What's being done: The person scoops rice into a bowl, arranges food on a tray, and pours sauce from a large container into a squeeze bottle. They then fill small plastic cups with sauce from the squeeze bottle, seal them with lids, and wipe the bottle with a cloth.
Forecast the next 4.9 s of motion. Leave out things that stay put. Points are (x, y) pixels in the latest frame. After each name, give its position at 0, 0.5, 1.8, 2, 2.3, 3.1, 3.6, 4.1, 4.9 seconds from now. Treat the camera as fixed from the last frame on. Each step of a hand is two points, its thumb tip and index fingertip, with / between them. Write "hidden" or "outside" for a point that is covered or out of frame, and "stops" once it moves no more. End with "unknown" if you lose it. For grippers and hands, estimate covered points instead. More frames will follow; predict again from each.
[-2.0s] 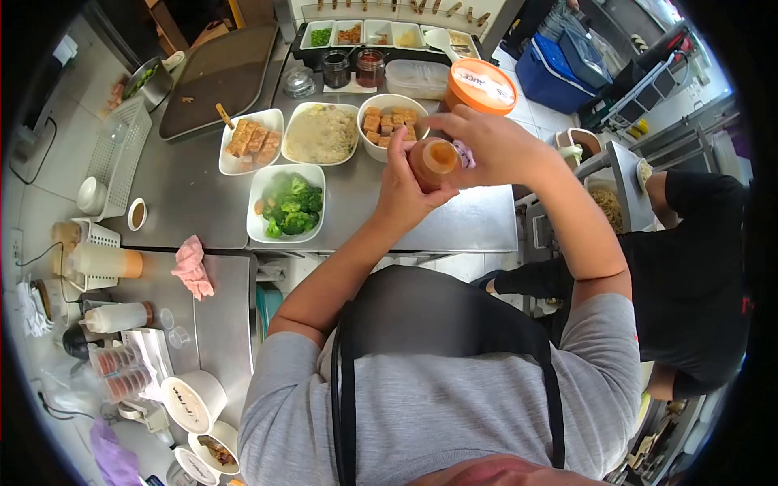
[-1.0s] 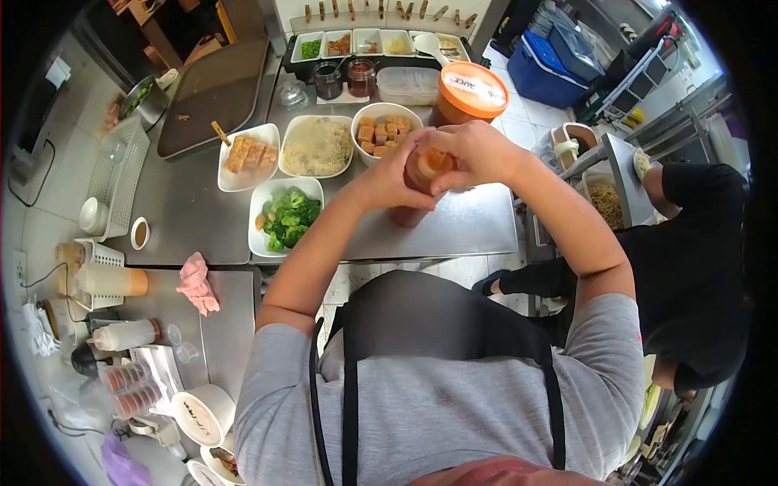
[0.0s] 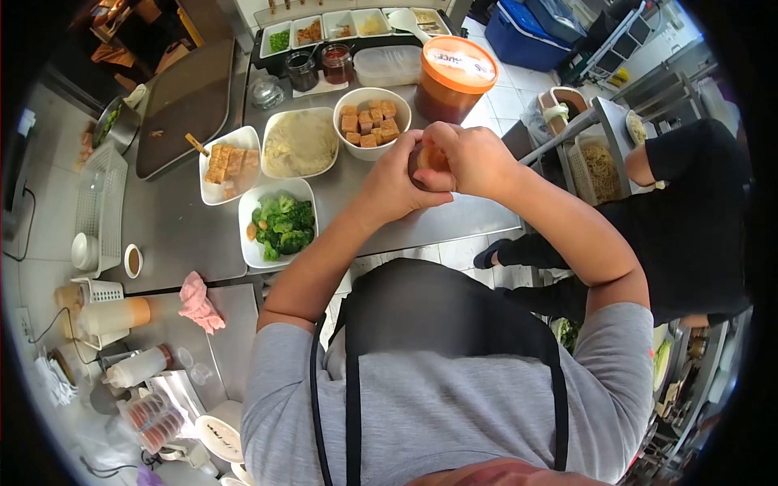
squeeze bottle of red sauce: (429, 164) (431, 161) (482, 124) (475, 137) (457, 166) (245, 368) (154, 373) (136, 355) (127, 404)
small clear plastic sauce cup: (201, 374) (201, 374) (201, 374) (201, 374) (201, 374) (201, 374) (174, 377) (164, 381) (157, 424)
left hand: (449, 199)/(431, 137) (449, 201)/(417, 131) (503, 51)/(469, 59) (502, 66)/(471, 73) (489, 95)/(457, 99) (202, 381)/(156, 376) (176, 376)/(172, 369) (162, 405)/(157, 379) (156, 438)/(147, 422)
right hand: (421, 175)/(438, 143) (419, 194)/(441, 128) (488, 137)/(461, 130) (478, 136)/(446, 143) (458, 150)/(422, 167) (274, 377)/(230, 343) (180, 351)/(145, 343) (148, 320)/(127, 341) (133, 362)/(113, 380)

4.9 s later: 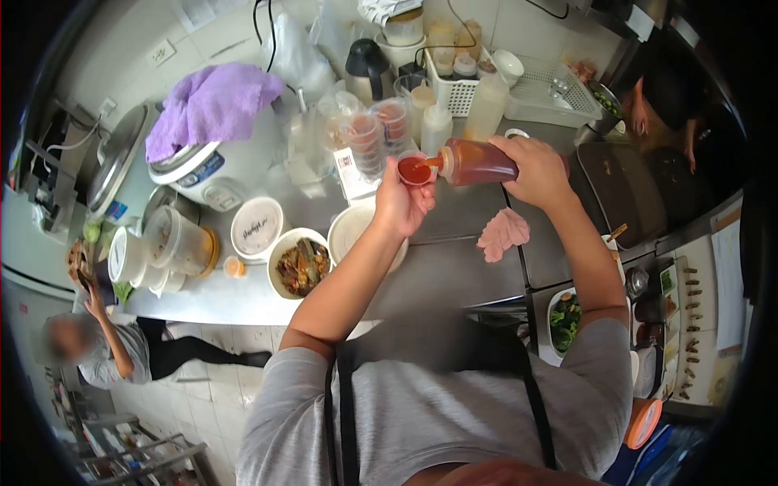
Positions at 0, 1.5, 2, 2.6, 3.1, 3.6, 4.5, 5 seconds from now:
squeeze bottle of red sauce: (486, 162) (479, 51) stops
small clear plastic sauce cup: (416, 170) (322, 188) (263, 270) (212, 304) (216, 290) hidden hidden (230, 268)
small clear plastic lid: hidden hidden (272, 256) (208, 303) (210, 291) hidden hidden (229, 267)
left hand: (389, 157)/(423, 157) (299, 179)/(329, 168) (247, 253)/(270, 263) (195, 289)/(216, 297) (193, 275)/(215, 286) (198, 259)/(216, 259) (210, 245)/(224, 250) (225, 250)/(226, 260)
right hand: (510, 178)/(496, 139) (494, 29)/(487, 28) (271, 242)/(264, 238) (203, 298)/(212, 289) (207, 284)/(221, 280) (202, 265)/(208, 271) (212, 262)/(225, 266) (336, 241)/(341, 221)

